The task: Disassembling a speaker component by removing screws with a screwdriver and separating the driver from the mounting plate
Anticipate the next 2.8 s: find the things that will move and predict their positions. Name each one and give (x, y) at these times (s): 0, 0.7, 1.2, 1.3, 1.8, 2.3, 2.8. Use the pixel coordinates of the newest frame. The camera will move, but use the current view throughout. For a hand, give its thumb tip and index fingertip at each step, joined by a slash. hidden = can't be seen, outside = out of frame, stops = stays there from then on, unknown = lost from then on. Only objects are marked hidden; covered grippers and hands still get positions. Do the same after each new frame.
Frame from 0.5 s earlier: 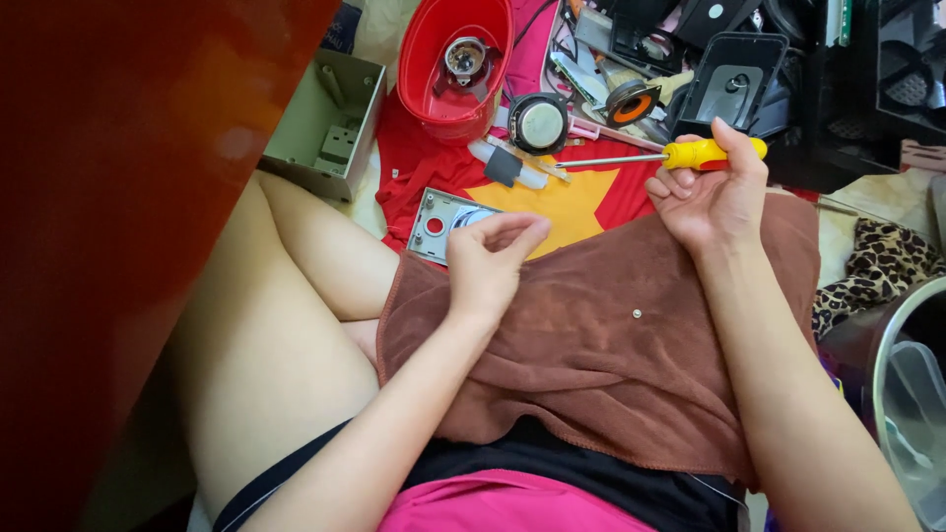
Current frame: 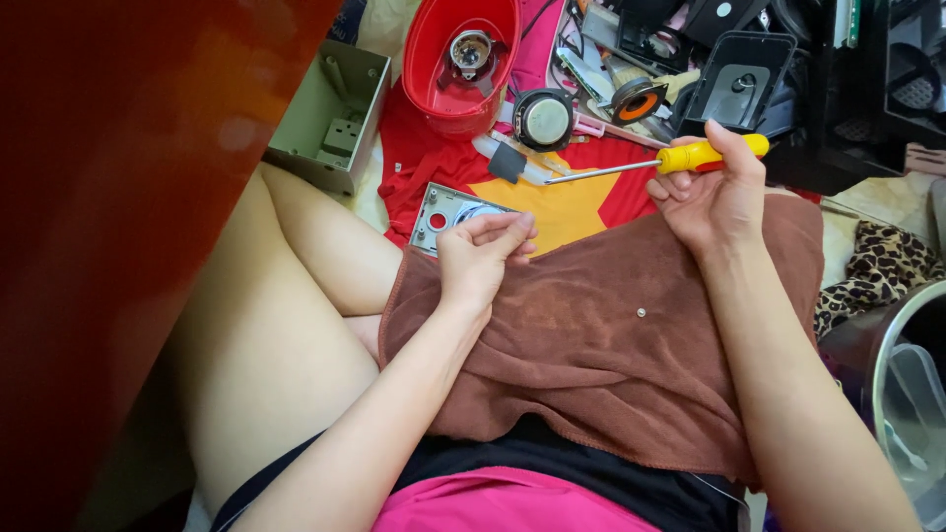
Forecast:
yellow-handled screwdriver: (667, 160) (660, 159) (659, 159) (659, 159) (650, 165) (646, 170) (641, 176)
right hand: (717, 117)/(678, 135) (709, 120)/(672, 138) (707, 118)/(669, 136) (707, 118)/(671, 135) (696, 121)/(661, 139) (688, 126)/(655, 145) (683, 129)/(649, 149)

